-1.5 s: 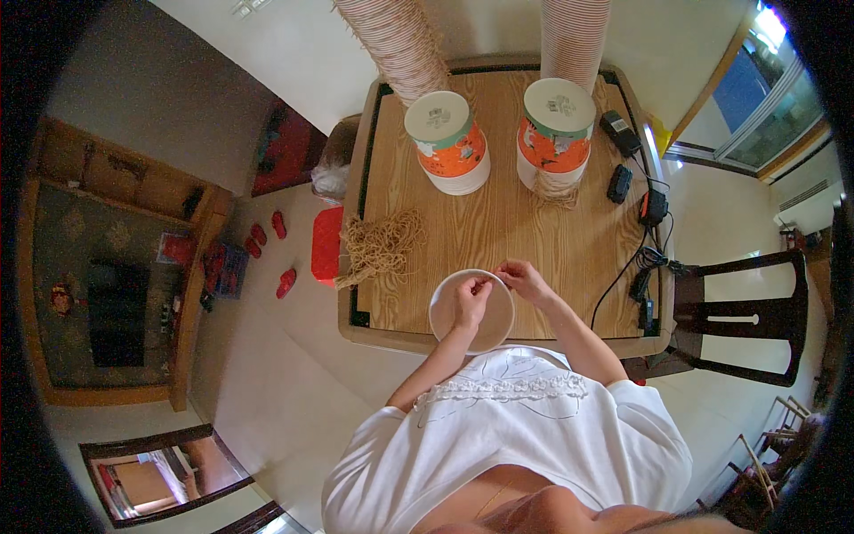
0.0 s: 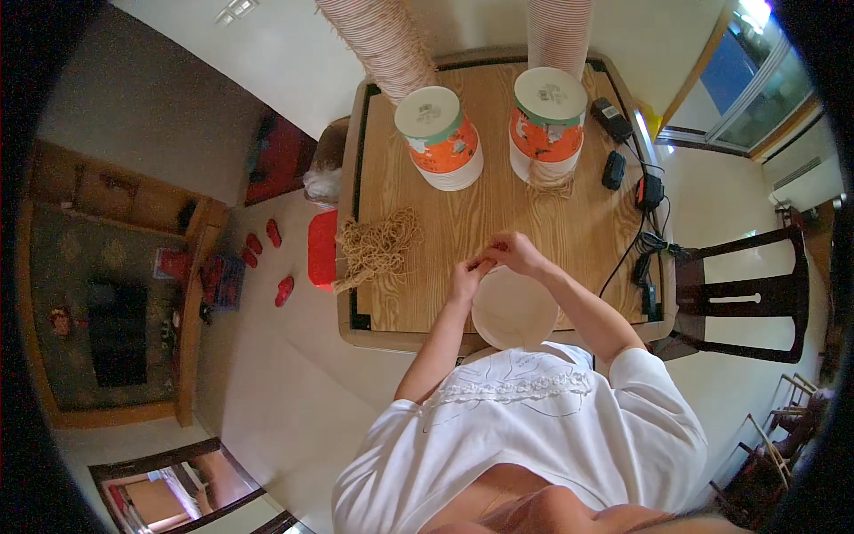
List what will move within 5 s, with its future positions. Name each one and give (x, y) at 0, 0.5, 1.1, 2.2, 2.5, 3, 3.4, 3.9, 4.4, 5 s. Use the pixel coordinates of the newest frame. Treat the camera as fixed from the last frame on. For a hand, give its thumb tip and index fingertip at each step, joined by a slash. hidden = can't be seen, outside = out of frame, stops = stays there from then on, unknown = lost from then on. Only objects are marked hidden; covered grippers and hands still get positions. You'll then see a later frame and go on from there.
right hand: (488, 252)/(487, 252) (488, 252)/(488, 252) (496, 255)/(500, 256) (496, 254)/(497, 254) (495, 255)/(496, 255) (496, 257)/(496, 257) (494, 255)/(498, 256) (492, 259)/(495, 259) (493, 258)/(494, 260) (496, 269)/(489, 261)

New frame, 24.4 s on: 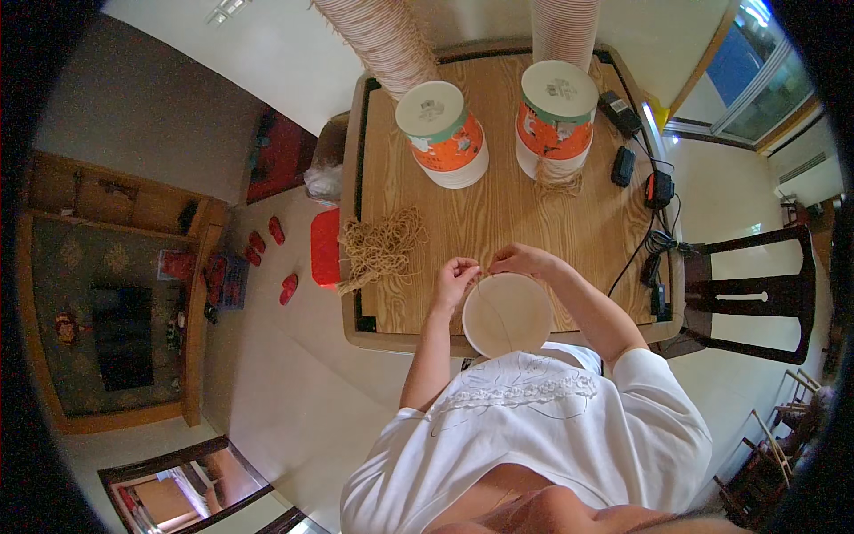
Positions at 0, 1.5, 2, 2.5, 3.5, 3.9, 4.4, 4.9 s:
orange and green paper bucket: (507, 316) (498, 307) (503, 302) (509, 296) (569, 63) (562, 87) (554, 105) (552, 109)
piece of brown twine: (483, 274) (487, 272) (525, 260) (521, 275) hidden hidden hidden hidden
left hand: (475, 267)/(476, 265) (479, 271)/(480, 261) (470, 310)/(461, 295) (473, 309)/(480, 280) (464, 299)/(459, 279) (457, 308)/(451, 294) stops
right hand: (492, 270)/(492, 276) (486, 297)/(482, 291) (534, 259)/(535, 255) (533, 253)/(535, 254) (631, 78)/(619, 53) (609, 104)/(597, 82) (591, 121)/(579, 101) (585, 124)/(572, 104)

